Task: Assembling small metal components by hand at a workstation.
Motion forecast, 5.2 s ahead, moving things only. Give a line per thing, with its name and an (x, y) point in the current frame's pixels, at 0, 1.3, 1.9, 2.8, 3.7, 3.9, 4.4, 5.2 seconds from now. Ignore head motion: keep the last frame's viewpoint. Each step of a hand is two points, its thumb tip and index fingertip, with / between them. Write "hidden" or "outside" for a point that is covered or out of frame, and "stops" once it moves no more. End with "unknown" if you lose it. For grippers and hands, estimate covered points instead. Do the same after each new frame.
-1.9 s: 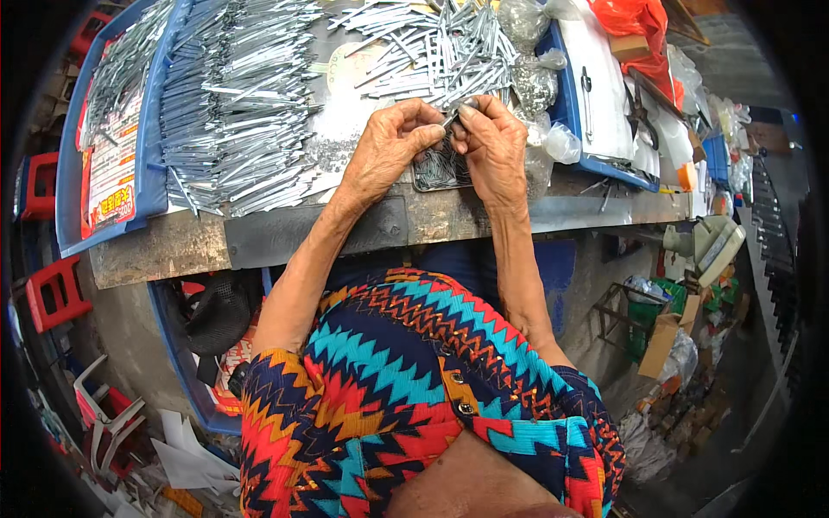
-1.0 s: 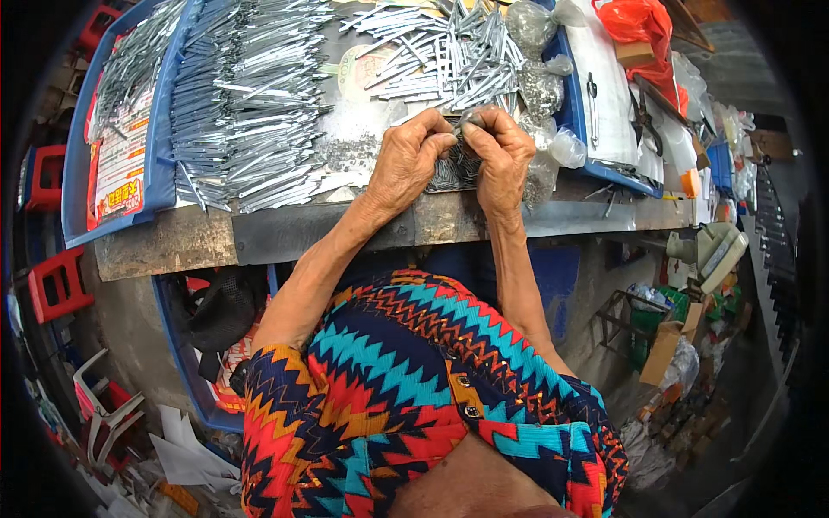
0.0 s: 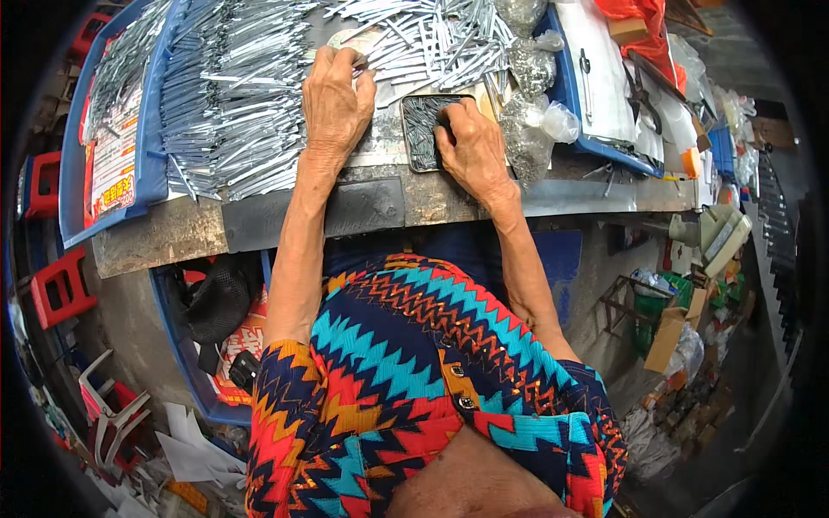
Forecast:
bunch of thin metal strips: hidden (411, 88) (414, 85) (422, 90) (364, 59) (363, 60) (361, 61) (356, 64)
left hand: (366, 72)/(358, 63) (436, 99)/(438, 95) (435, 103)/(438, 100) (431, 103)/(432, 100) (377, 65)/(376, 64) (391, 90)/(382, 79) (381, 92)/(372, 86) (392, 71)/(391, 64)
right hand: (443, 126)/(447, 118) (447, 125)/(448, 120) (462, 83)/(454, 91) (449, 88)/(452, 91) (434, 129)/(441, 123) (434, 128)/(441, 121) (450, 109)/(451, 109) (445, 63)/(436, 68)

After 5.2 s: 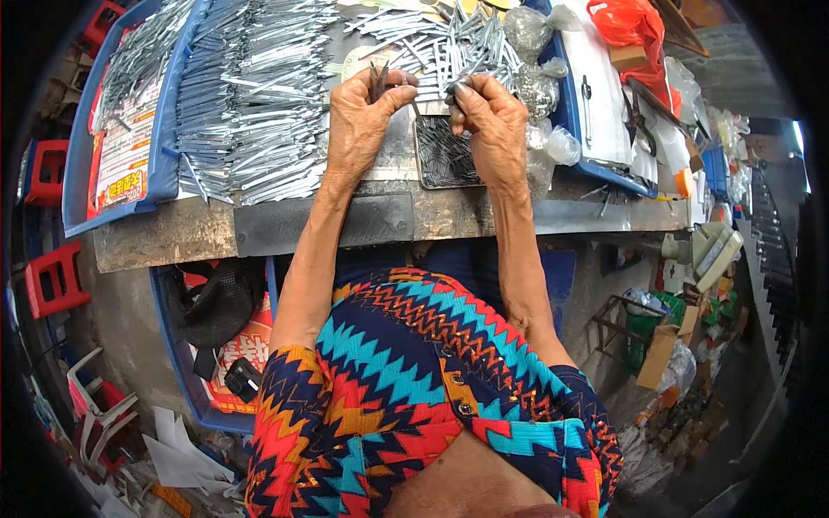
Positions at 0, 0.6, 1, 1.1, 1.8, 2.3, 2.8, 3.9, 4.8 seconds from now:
bunch of thin metal strips: (378, 82) (402, 93) (406, 97) (407, 97) (421, 103) (361, 78) (372, 68) (400, 88) (393, 87)
left hand: (412, 91)/(410, 84) (435, 108)/(429, 100) (437, 112)/(432, 105) (436, 113)/(431, 106) (435, 112)/(423, 104) (390, 70)/(387, 82) (391, 71)/(384, 80) (403, 97)/(392, 91) (427, 95)/(425, 94)
right hand: (462, 87)/(452, 91) (445, 83)/(440, 90) (445, 86)/(440, 93) (445, 87)/(442, 94) (443, 100)/(445, 103) (437, 142)/(439, 131) (439, 146)/(443, 140) (459, 138)/(460, 131) (477, 107)/(470, 105)

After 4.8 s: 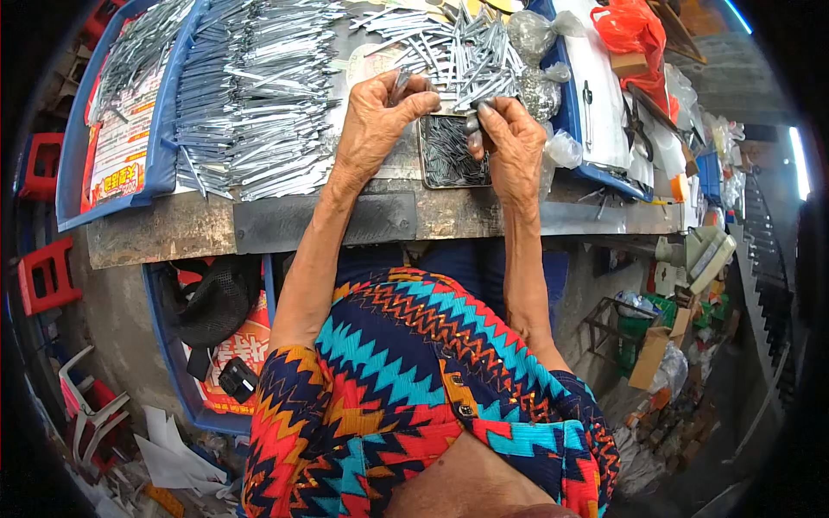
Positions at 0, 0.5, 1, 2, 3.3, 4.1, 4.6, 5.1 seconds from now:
bunch of thin metal strips: (400, 85) (412, 95) (416, 101) (376, 82) hidden (396, 87) (415, 93) (427, 101)
left hand: (435, 94)/(432, 93) (440, 108)/(433, 110) (440, 114)/(435, 113) (402, 81)/(403, 90) (406, 105)/(403, 92) (410, 94)/(393, 89) (440, 100)/(435, 100) (450, 118)/(447, 104)
right hand: (483, 108)/(476, 106) (472, 80)/(462, 80) (467, 85)/(460, 94) (450, 142)/(451, 137) (451, 154)/(453, 145) (465, 136)/(473, 141) (462, 132)/(466, 135) (457, 129)/(463, 124)

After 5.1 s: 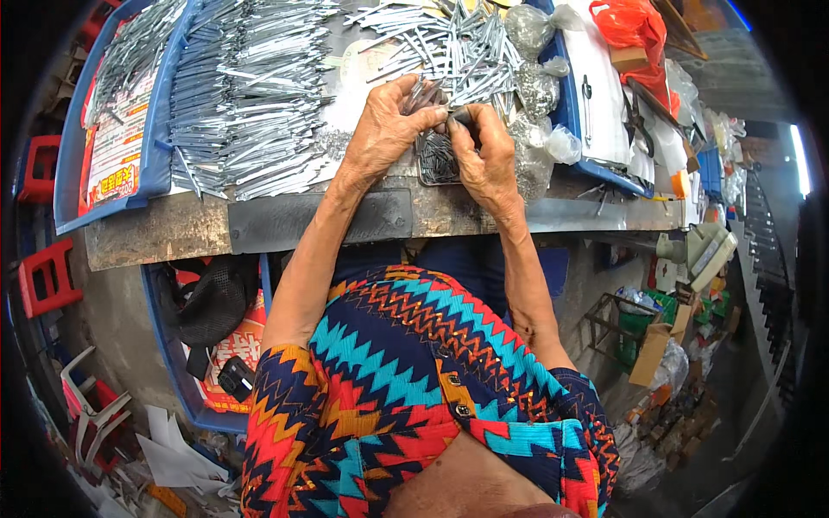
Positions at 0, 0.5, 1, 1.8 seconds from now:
left hand: (445, 114)/(442, 100) (450, 115)/(444, 102) (452, 122)/(451, 114) (440, 112)/(444, 102)
right hand: (453, 125)/(459, 120) (475, 99)/(465, 107) (475, 92)/(467, 104) (465, 104)/(462, 106)

